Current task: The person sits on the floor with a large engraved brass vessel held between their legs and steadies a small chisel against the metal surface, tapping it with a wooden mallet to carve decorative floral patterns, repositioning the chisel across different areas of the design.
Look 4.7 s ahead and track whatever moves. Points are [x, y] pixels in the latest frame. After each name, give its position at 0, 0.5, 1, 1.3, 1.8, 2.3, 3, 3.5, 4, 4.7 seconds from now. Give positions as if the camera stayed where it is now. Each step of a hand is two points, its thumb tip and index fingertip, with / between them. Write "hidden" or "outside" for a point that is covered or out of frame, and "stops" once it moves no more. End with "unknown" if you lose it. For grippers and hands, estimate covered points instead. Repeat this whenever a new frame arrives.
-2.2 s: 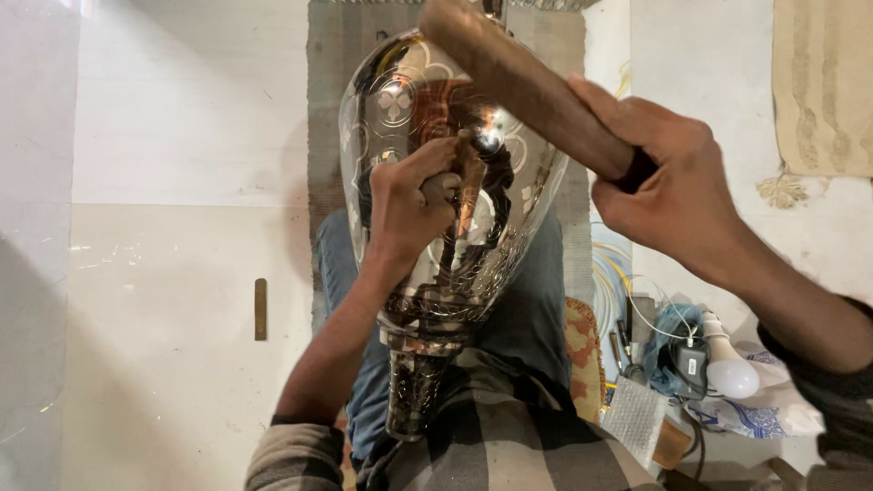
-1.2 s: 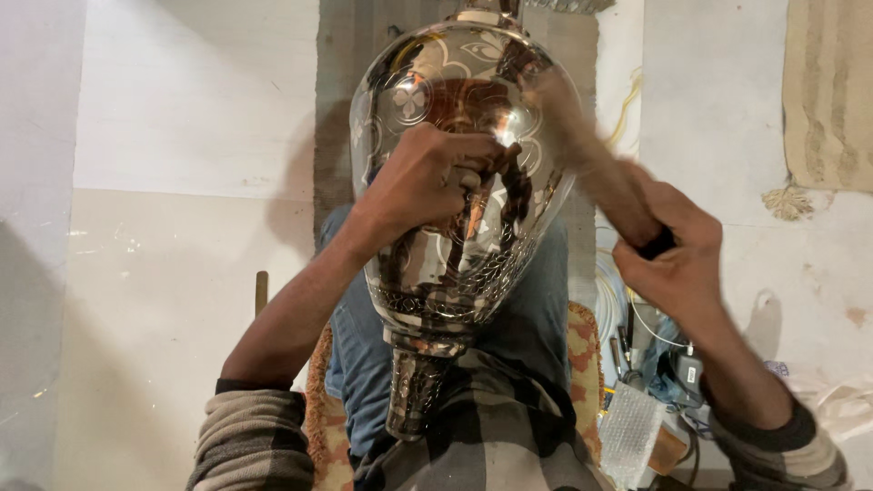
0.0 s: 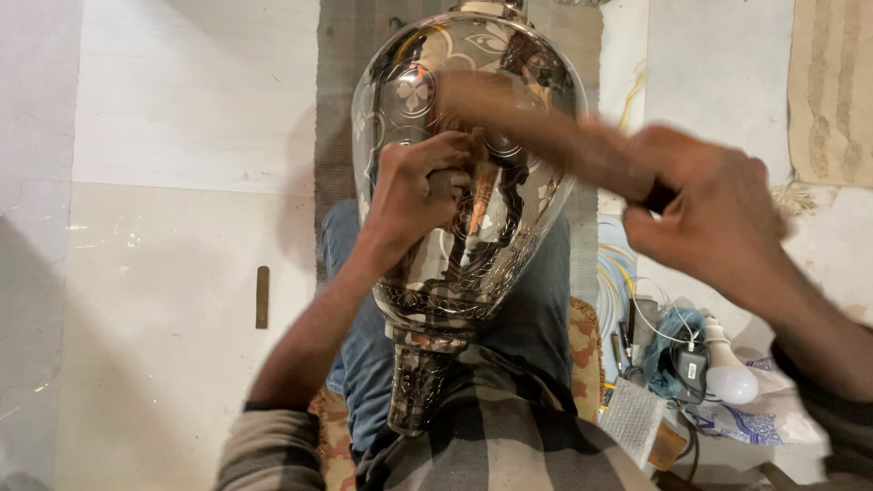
wooden mallet stick: [600, 153] [624, 246] [567, 140] [593, 110] [594, 96] [606, 212] [576, 287] [581, 219] [596, 94] [504, 86]
small metal chisel: [475, 147] [520, 189] [441, 167] [434, 179] [469, 150] [501, 170] [511, 200] [457, 148] [458, 144] [421, 169]
left hand: [454, 172]/[479, 149] [476, 192]/[517, 182] [437, 185]/[442, 156] [433, 194]/[431, 152] [451, 183]/[467, 139] [468, 192]/[506, 167] [493, 190]/[527, 187] [452, 171]/[461, 131] [446, 168]/[457, 129] [427, 201]/[417, 155]
right hand: [635, 209]/[612, 113] [599, 288]/[630, 232] [592, 208]/[586, 128] [607, 141]/[515, 83] [633, 176]/[593, 98] [623, 267]/[623, 191] [563, 328]/[594, 274] [574, 267]/[593, 206] [642, 140]/[588, 79] [503, 130]/[400, 46]

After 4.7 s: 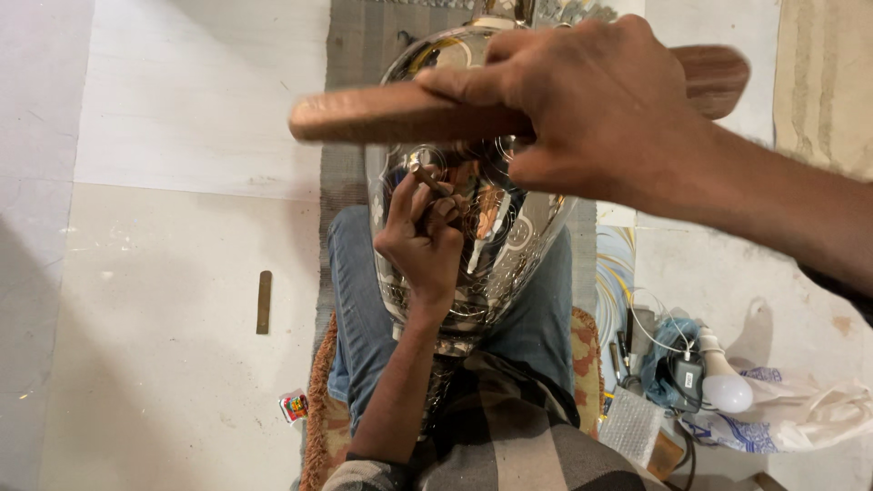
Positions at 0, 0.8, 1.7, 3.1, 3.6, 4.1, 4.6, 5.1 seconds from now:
wooden mallet stick: [518, 102] [586, 152] [567, 289] [551, 97] [528, 118] [521, 111] [582, 206] [568, 221]
small metal chisel: [430, 179] [465, 175] [505, 223] [443, 171] [433, 194] [446, 180] [466, 177] [441, 177]
left hand: [435, 210]/[427, 165] [453, 195]/[465, 152] [484, 220]/[519, 210] [437, 205]/[441, 162] [435, 206]/[427, 177] [439, 207]/[443, 169] [448, 213]/[473, 157] [431, 196]/[445, 161]
right hand: [516, 143]/[422, 62] [611, 183]/[538, 114] [570, 334]/[594, 283] [607, 148]/[523, 81] [546, 155]/[444, 78] [568, 159]/[482, 78] [612, 245]/[588, 163] [582, 275]/[578, 206]

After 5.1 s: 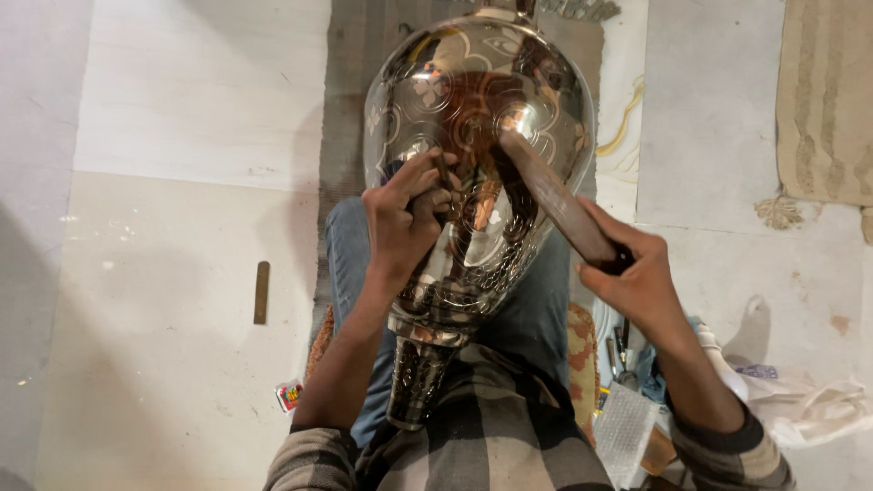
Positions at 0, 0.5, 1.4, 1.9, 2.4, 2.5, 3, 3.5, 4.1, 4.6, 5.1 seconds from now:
wooden mallet stick: [570, 215] [567, 76] [548, 127] [567, 258] [582, 241] [623, 244] [612, 268] [590, 176] [566, 90] [553, 156] [576, 179]
small metal chisel: [445, 168] [448, 163] [414, 157] [479, 160] [503, 180] [510, 186] [508, 200] [478, 163] [431, 167] [458, 150] [475, 166]
left hand: [434, 187]/[449, 152] [437, 186]/[447, 146] [428, 178]/[419, 143] [447, 166]/[482, 137] [473, 184]/[505, 175] [472, 189]/[507, 178] [474, 203]/[515, 194] [452, 195]/[477, 148] [420, 196]/[426, 150] [444, 172]/[458, 136] [447, 197]/[474, 150]
right hand: [583, 270]/[581, 201] [600, 156]/[546, 95] [582, 162]/[517, 89] [547, 299]/[569, 244] [590, 275]/[615, 224] [582, 290]/[612, 235] [583, 309]/[604, 265] [608, 229]/[596, 150] [624, 140]/[531, 79] [575, 201]/[554, 122] [598, 215]/[585, 154]

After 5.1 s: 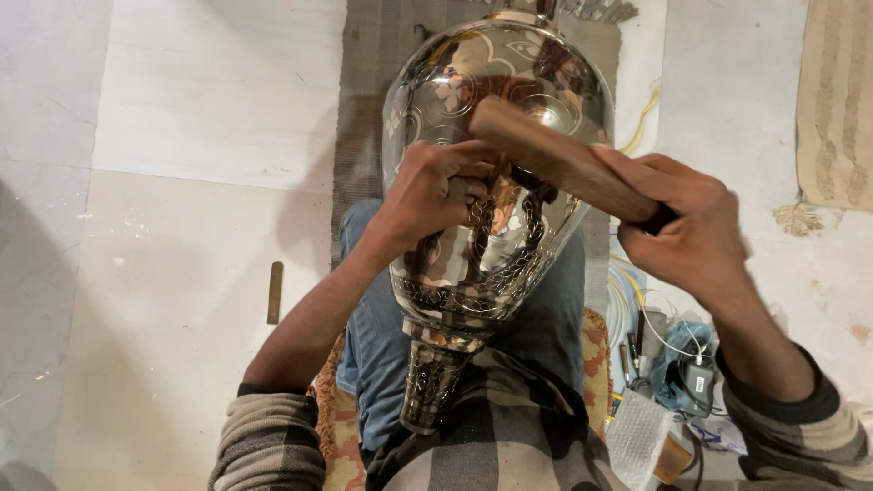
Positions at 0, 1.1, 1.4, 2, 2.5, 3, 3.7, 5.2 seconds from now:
wooden mallet stick: [600, 183] [619, 186] [574, 118] [563, 128] [603, 144] [610, 205] [570, 303] [603, 179]
small metal chisel: [496, 168] [494, 176] [463, 164] [475, 159] [484, 170] [498, 184] [512, 237] [487, 176]
left hand: [466, 198]/[496, 152] [459, 195]/[498, 163] [448, 199]/[465, 159] [463, 183]/[479, 145] [457, 199]/[479, 153] [466, 206]/[502, 178] [486, 225]/[524, 232] [459, 198]/[488, 164]
right hand: [622, 219]/[611, 157] [628, 230]/[625, 164] [638, 179]/[575, 113] [598, 189]/[574, 108] [617, 204]/[599, 114] [617, 253]/[619, 171] [574, 334]/[603, 297] [633, 209]/[601, 134]

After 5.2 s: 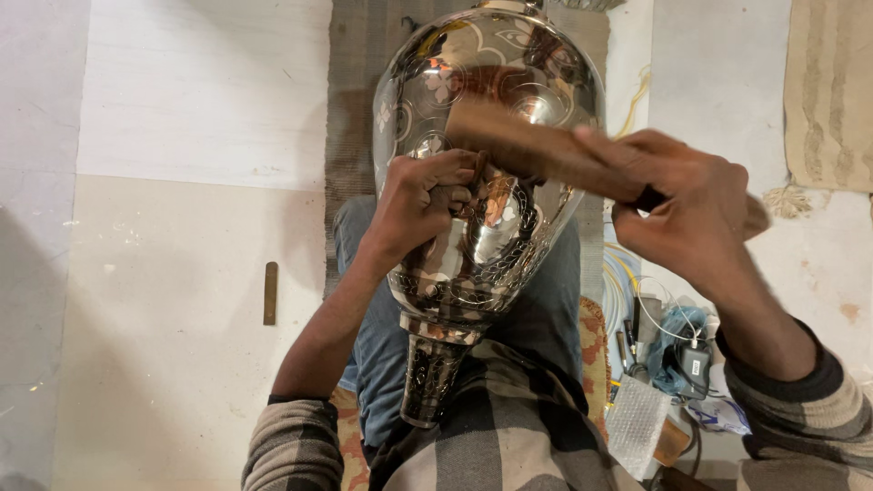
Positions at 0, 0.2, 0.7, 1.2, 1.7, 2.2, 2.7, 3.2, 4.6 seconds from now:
wooden mallet stick: [593, 166] [600, 181] [569, 326] [560, 297] [577, 289] [602, 227] [638, 150] [607, 211] [564, 317]
small metal chisel: [477, 168] [474, 164] [482, 177] [517, 213] [523, 224] [497, 181] [473, 177] [514, 196] [524, 245]
left hand: [451, 191]/[478, 156] [453, 183]/[468, 140] [462, 195]/[484, 165] [479, 210]/[534, 207] [488, 214]/[541, 211] [466, 198]/[497, 167] [453, 192]/[473, 163] [472, 205]/[510, 196] [496, 227]/[535, 245]
right hand: [624, 196]/[590, 121] [635, 223]/[603, 148] [546, 361]/[563, 323] [537, 338]/[568, 298] [561, 325]/[593, 287] [628, 282]/[624, 212] [624, 214]/[642, 131] [611, 266]/[617, 211] [545, 335]/[566, 322]

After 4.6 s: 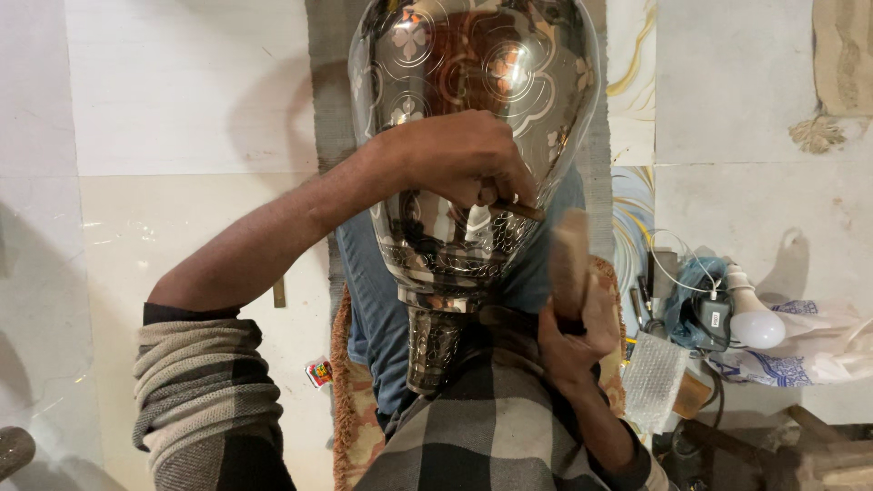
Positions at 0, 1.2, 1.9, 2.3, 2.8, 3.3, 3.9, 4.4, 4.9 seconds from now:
wooden mallet stick: [569, 280] [598, 103] [576, 161] [668, 228] [586, 273] [516, 150] [560, 94] [588, 102] [569, 273]
small metal chisel: [518, 209] [447, 170] [487, 159] [506, 192] [452, 126] [428, 168] [436, 180] [410, 169] [493, 154]
left hand: [487, 192]/[529, 207] [424, 175]/[431, 140] [456, 173]/[486, 158] [477, 185]/[524, 179] [454, 145]/[469, 125] [424, 189]/[419, 149] [432, 187]/[421, 160] [423, 177]/[405, 158] [462, 170]/[503, 135]
right hand: [550, 300]/[571, 285] [605, 132]/[504, 85] [613, 207]/[613, 131] [604, 257]/[633, 241] [560, 307]/[603, 271] [557, 181]/[512, 115] [544, 135]/[440, 106] [585, 146]/[501, 89] [543, 306]/[555, 287]

